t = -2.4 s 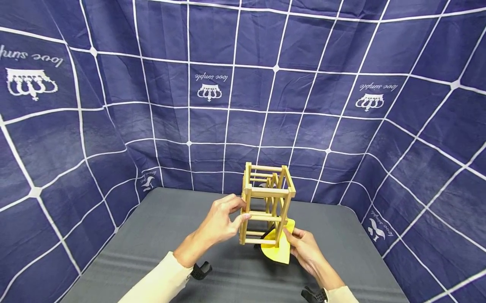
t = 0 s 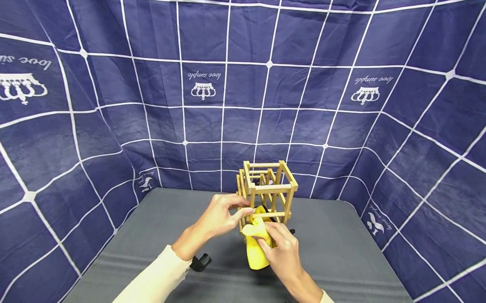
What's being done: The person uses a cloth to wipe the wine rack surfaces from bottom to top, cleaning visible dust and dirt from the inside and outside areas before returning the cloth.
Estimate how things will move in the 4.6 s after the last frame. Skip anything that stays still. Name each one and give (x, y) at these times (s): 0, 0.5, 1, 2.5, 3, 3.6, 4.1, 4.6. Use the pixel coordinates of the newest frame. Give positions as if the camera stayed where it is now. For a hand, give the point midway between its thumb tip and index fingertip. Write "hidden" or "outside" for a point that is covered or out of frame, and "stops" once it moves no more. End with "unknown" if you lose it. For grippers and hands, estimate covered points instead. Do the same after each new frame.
yellow cleaning cloth: (257, 241) (252, 248) (257, 242) (279, 209) (266, 224) (249, 223) (254, 222) (311, 205)
left hand: (249, 212) (249, 213) (248, 212) (249, 188) stops
right hand: (254, 236) (247, 240) (256, 234) (269, 214) (269, 213) (250, 212) (258, 209) (316, 198)

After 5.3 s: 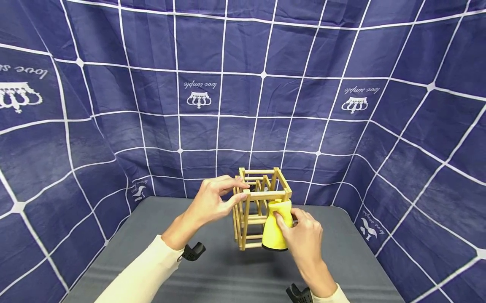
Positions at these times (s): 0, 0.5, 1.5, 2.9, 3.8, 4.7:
wooden wine rack: (260, 209) (260, 208) (259, 208) (259, 207) (260, 205) (250, 209)
yellow cleaning cloth: (276, 224) (293, 213) (260, 191) (286, 198) (315, 223) (310, 233)
left hand: (245, 193) (244, 194) (239, 193) (245, 192) (244, 190) (217, 185)
right hand: (281, 214) (298, 203) (247, 199) (284, 193) (318, 213) (312, 226)

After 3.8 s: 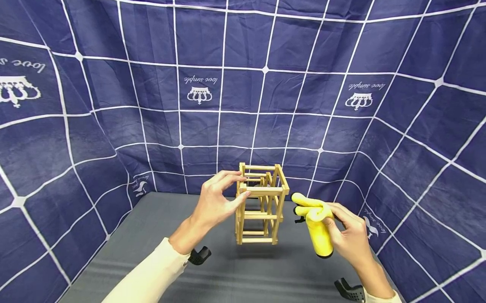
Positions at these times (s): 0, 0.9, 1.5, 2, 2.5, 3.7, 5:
wooden wine rack: (260, 204) (250, 208) (248, 207) (248, 206) (247, 203) (251, 201) (252, 200)
yellow cleaning cloth: (316, 222) (311, 232) (299, 235) (300, 238) (297, 241) (241, 245) (275, 245)
left hand: (244, 188) (216, 183) (246, 226) (235, 222) (213, 209) (212, 194) (212, 195)
right hand: (319, 212) (313, 225) (301, 230) (302, 232) (294, 235) (238, 250) (275, 248)

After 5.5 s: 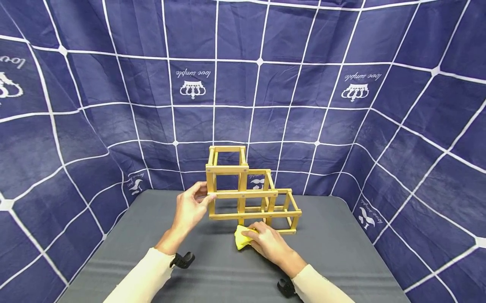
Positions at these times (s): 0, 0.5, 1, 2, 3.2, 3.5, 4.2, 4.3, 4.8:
yellow cleaning cloth: (244, 237) (244, 236) (248, 231) (275, 229) (294, 225) (293, 233) (299, 225) (297, 222) (276, 226)
right hand: (243, 239) (244, 237) (245, 232) (275, 232) (296, 230) (295, 235) (300, 224) (300, 222) (278, 222)

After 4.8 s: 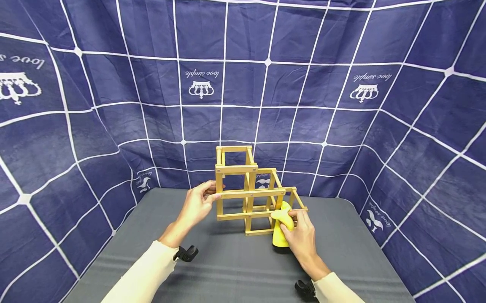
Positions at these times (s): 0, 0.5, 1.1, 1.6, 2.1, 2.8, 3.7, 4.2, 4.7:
yellow cleaning cloth: (282, 226) (244, 230) (224, 230) (250, 228) (289, 225) (296, 209) (285, 212) (273, 221) (252, 213)
right hand: (284, 223) (243, 225) (221, 224) (249, 224) (291, 219) (296, 205) (284, 204) (279, 217) (254, 209)

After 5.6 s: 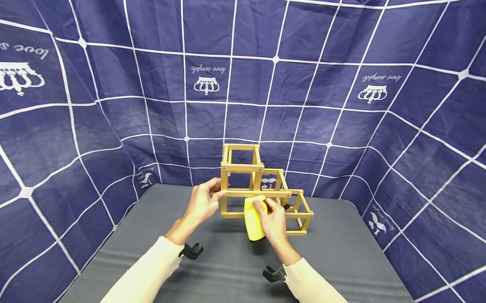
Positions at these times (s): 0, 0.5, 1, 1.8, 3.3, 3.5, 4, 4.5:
yellow cleaning cloth: (255, 216) (257, 221) (263, 219) (236, 221) (253, 210) (239, 207) (245, 205) (286, 202)
left hand: (223, 190) (222, 190) (222, 192) (222, 180) (224, 170) stops
right hand: (252, 205) (251, 211) (258, 208) (238, 209) (252, 205) (236, 201) (241, 200) (284, 198)

